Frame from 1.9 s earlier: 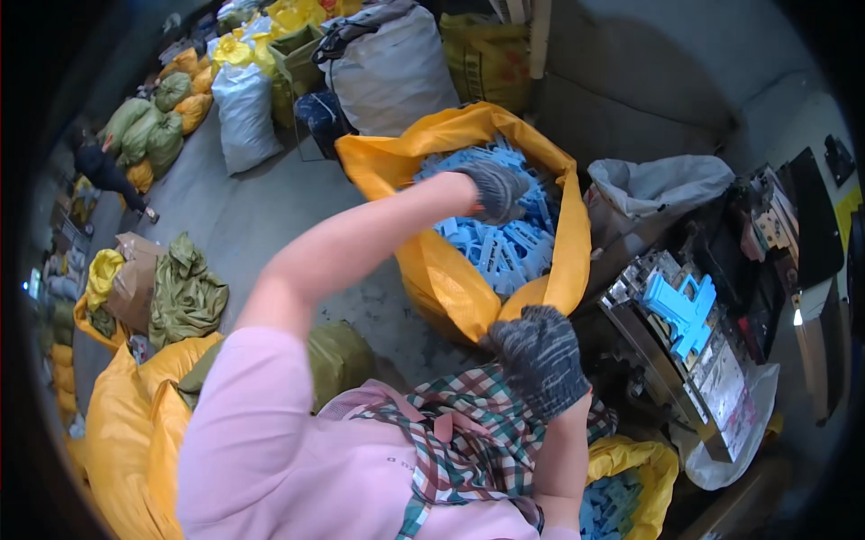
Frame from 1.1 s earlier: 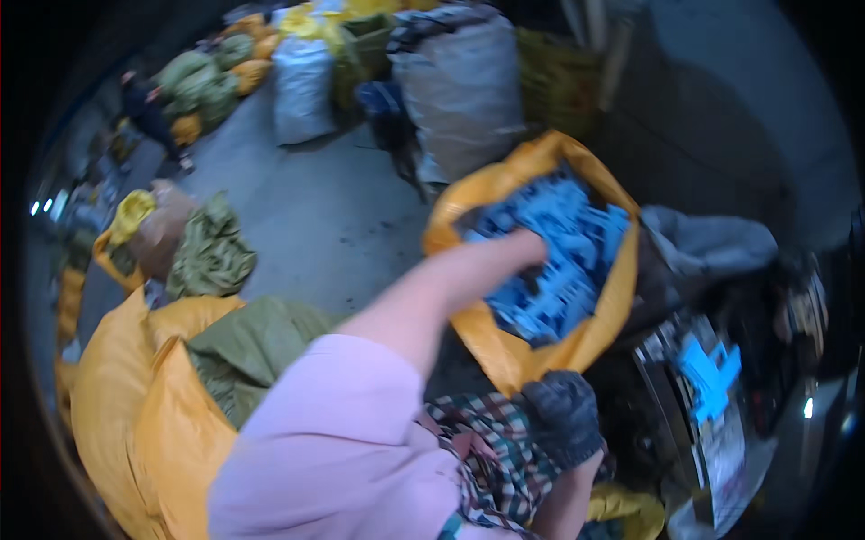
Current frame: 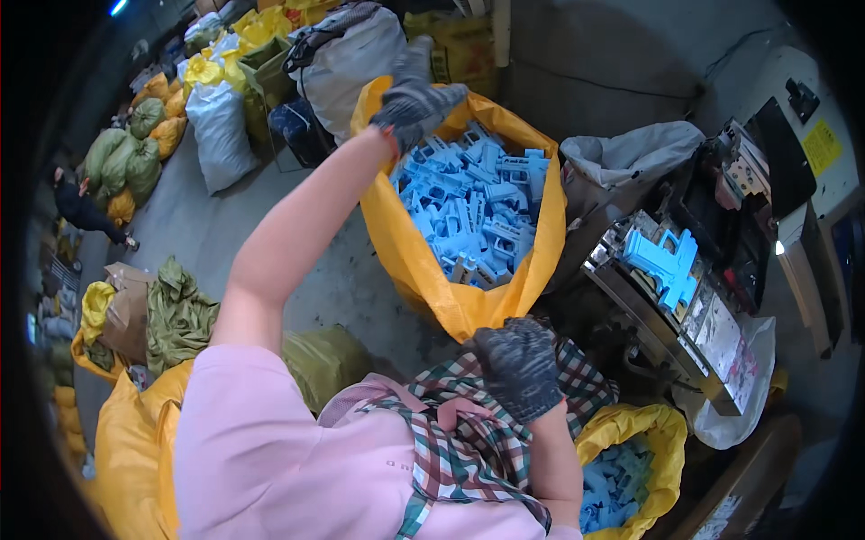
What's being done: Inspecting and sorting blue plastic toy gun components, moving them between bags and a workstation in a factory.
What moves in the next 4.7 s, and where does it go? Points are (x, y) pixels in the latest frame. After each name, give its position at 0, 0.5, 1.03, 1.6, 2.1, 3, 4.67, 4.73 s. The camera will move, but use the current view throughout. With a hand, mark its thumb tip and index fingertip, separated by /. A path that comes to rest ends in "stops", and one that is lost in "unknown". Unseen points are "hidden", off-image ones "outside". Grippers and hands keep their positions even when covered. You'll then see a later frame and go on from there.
blue plastic toy gun: hidden hidden hidden (622, 467) (590, 411) (672, 385) (660, 253) (660, 253)
left hand: (449, 80)/(419, 56) (386, 271)/(392, 284) (489, 412)/(497, 388) (550, 456)/(587, 417) (545, 404)/(581, 372) (647, 270)/(655, 234) (503, 403)/(519, 401) (498, 409)/(513, 404)
right hand: (475, 354)/(479, 345) (641, 475)/(649, 466) (621, 449)/(639, 452) (635, 479)/(642, 469) (568, 448)/(594, 432) (654, 420)/(690, 402) (605, 488)/(617, 478) (591, 481)/(607, 468)

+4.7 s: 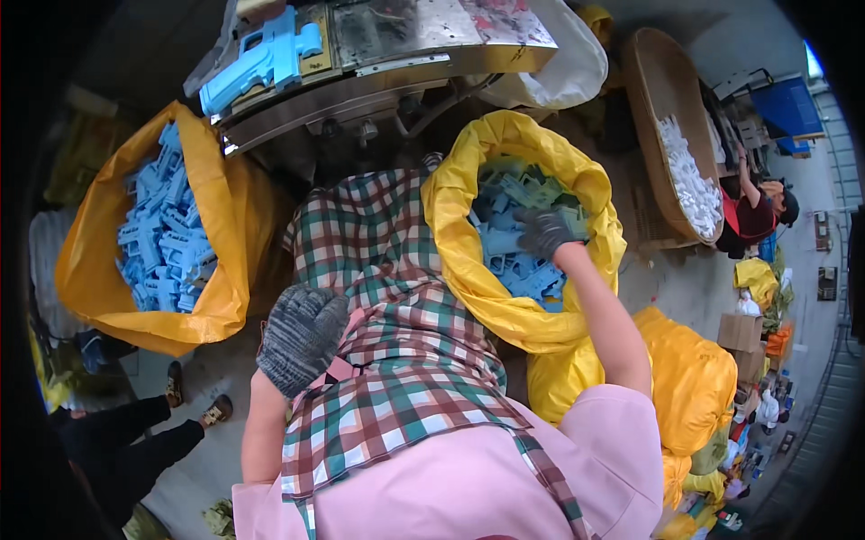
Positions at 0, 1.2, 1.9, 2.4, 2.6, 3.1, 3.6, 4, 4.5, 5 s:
blue plastic toy gun: (265, 61) (286, 53) hidden hidden hidden hidden hidden hidden hidden hidden
blue plastic toy gun: hidden (360, 170) (273, 58) (264, 62) (264, 62) (264, 62) (264, 62) (281, 49) hidden hidden
blue plastic toy gun: hidden hidden hidden hidden hidden (524, 211) (363, 167) (330, 88) (264, 64) (264, 64)
left hand: (340, 321)/(342, 304) (259, 99)/(245, 72) (130, 255)/(84, 223) (268, 284)/(260, 256) (325, 288)/(321, 257) (374, 263)/(376, 222) (344, 190)/(317, 141) (258, 90)/(249, 52) (156, 255)/(113, 218) (297, 284)/(298, 248)
right hand: (519, 240)/(518, 215) (427, 214)/(421, 165) (338, 59)/(316, 25) (565, 193)/(552, 176) (484, 192)/(488, 177) (549, 203)/(548, 191) (422, 232)/(409, 172) (401, 141)/(405, 72) (355, 69)/(341, 34) (522, 203)/(541, 171)

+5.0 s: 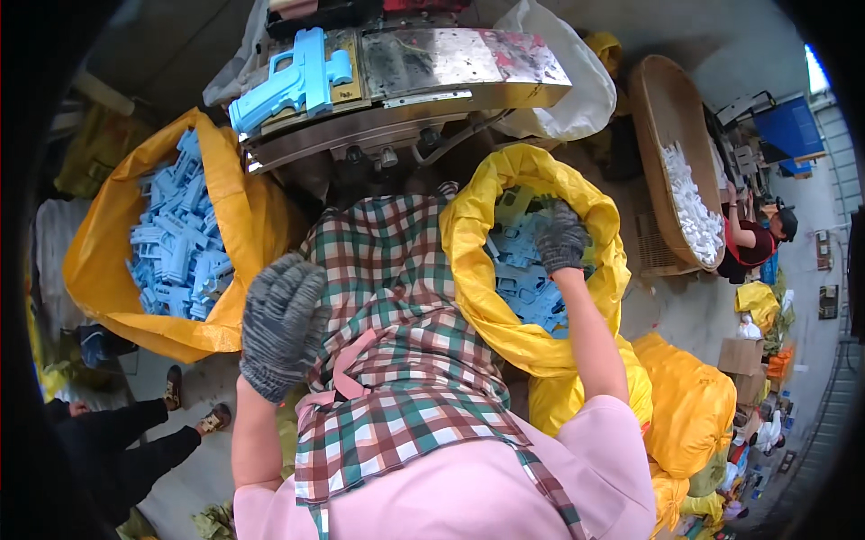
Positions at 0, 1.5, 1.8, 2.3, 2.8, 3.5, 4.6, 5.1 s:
blue plastic toy gun: hidden (350, 106) (285, 82) (273, 87) (273, 87) (273, 87) hidden hidden
blue plastic toy gun: hidden hidden hidden hidden (551, 221) (440, 229) (301, 81) (301, 81)
left hand: (316, 305)/(321, 270) (276, 125)/(255, 78) (155, 248)/(110, 212) (295, 297)/(293, 262) (419, 313)/(423, 285) (369, 227)/(366, 197) (181, 261)/(148, 216) (358, 327)/(357, 284)
right hand: (532, 233)/(551, 201) (427, 149)/(429, 86) (353, 81)/(338, 48) (508, 254)/(506, 230) (563, 199)/(557, 173) (493, 262)/(489, 218) (415, 108)/(403, 81) (518, 268)/(512, 254)

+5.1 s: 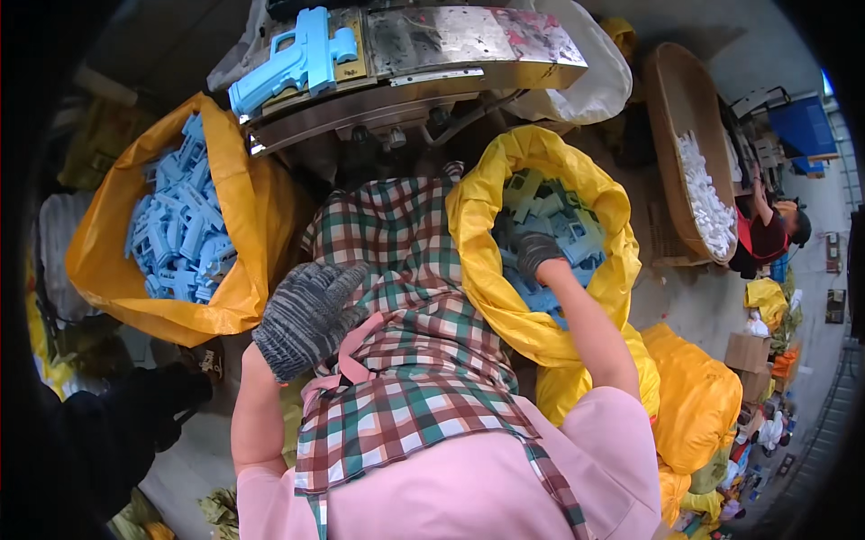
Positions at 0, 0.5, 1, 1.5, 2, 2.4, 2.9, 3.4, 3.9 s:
blue plastic toy gun: (297, 62) (297, 62) (307, 54) (153, 159) hidden hidden hidden hidden hidden
blue plastic toy gun: hidden (409, 248) (415, 162) (292, 63) (293, 66) (293, 66) (293, 66) (293, 66) (304, 55)
blue plastic toy gun: hidden hidden hidden hidden hidden hidden hidden (432, 240) (440, 135)
left hand: (359, 311)/(358, 267) (401, 281)/(405, 242) (294, 87)/(269, 47) (166, 212)/(135, 180) (172, 239)/(135, 214) (368, 285)/(358, 270) (385, 305)/(390, 283) (413, 286)/(412, 216) (299, 97)/(273, 52)
right hand: (525, 251)/(519, 237) (462, 275)/(453, 252) (480, 208)/(486, 140) (361, 65)/(338, 38) (512, 191)/(518, 189) (364, 195)/(365, 176) (527, 190)/(534, 185) (464, 275)/(448, 240) (479, 186)/(494, 129)

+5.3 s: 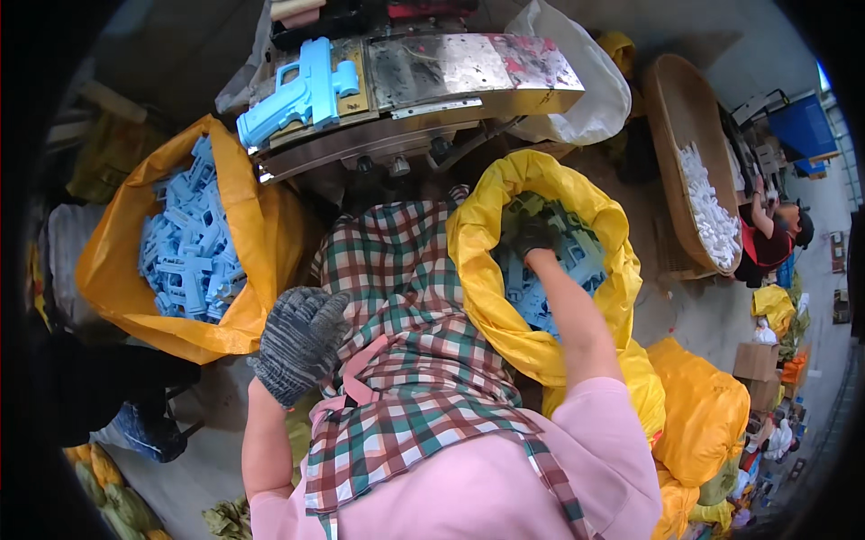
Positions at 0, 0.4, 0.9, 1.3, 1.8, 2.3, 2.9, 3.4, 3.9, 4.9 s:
blue plastic toy gun: (301, 94) (301, 94) (318, 84) (275, 118) hidden hidden hidden hidden hidden hidden
blue plastic toy gun: hidden (527, 240) (434, 307) (396, 140) (294, 81) (289, 87) (358, 248) (351, 273) (347, 253) (294, 93)
left hand: (339, 325)/(345, 298) (386, 318)/(389, 283) (302, 128)/(258, 81) (246, 170)/(219, 132) (192, 277)/(151, 233) (271, 267)/(243, 211) (366, 300)/(329, 245) (347, 316)/(355, 268) (362, 303)/(321, 258) (344, 326)/(345, 306)
right hand: (516, 231)/(524, 212) (576, 259)/(566, 230) (510, 290)/(493, 260) (468, 143)/(465, 99) (340, 89)/(310, 72) (337, 90)/(316, 68) (421, 282)/(390, 245) (408, 261)/(397, 208) (418, 275)/(385, 246) (555, 263)/(556, 242)

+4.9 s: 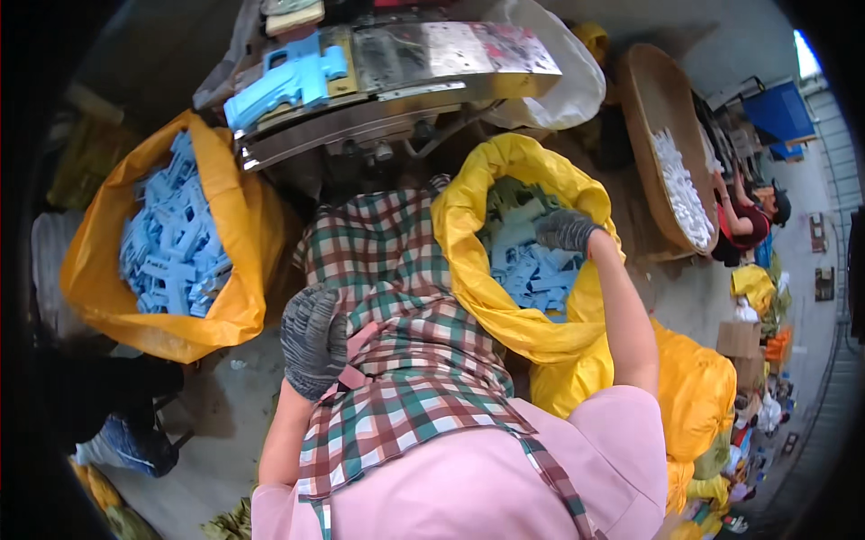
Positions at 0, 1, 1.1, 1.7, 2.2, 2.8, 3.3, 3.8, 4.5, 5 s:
blue plastic toy gun: hidden (461, 241) (454, 237) (358, 124) (286, 88) (286, 88) (286, 88) (291, 76) (111, 243) hidden
blue plastic toy gun: hidden hidden hidden hidden hidden (498, 231) (361, 211) (407, 124) (293, 83) (293, 83)
left hand: (337, 316)/(339, 295) (445, 271)/(448, 246) (434, 269)/(441, 251) (273, 114)/(266, 70) (172, 263)/(143, 226) (350, 316)/(361, 274) (339, 219)/(356, 204) (283, 109)/(252, 70) (170, 268)/(135, 227) (311, 314)/(319, 274)
right hand: (539, 247)/(539, 228) (485, 267)/(484, 209) (484, 265)/(477, 210) (420, 164)/(418, 101) (408, 102)/(400, 70) (509, 240)/(508, 220) (468, 231)/(467, 165) (455, 177)/(470, 123) (381, 89)/(370, 59) (466, 226)/(474, 206)

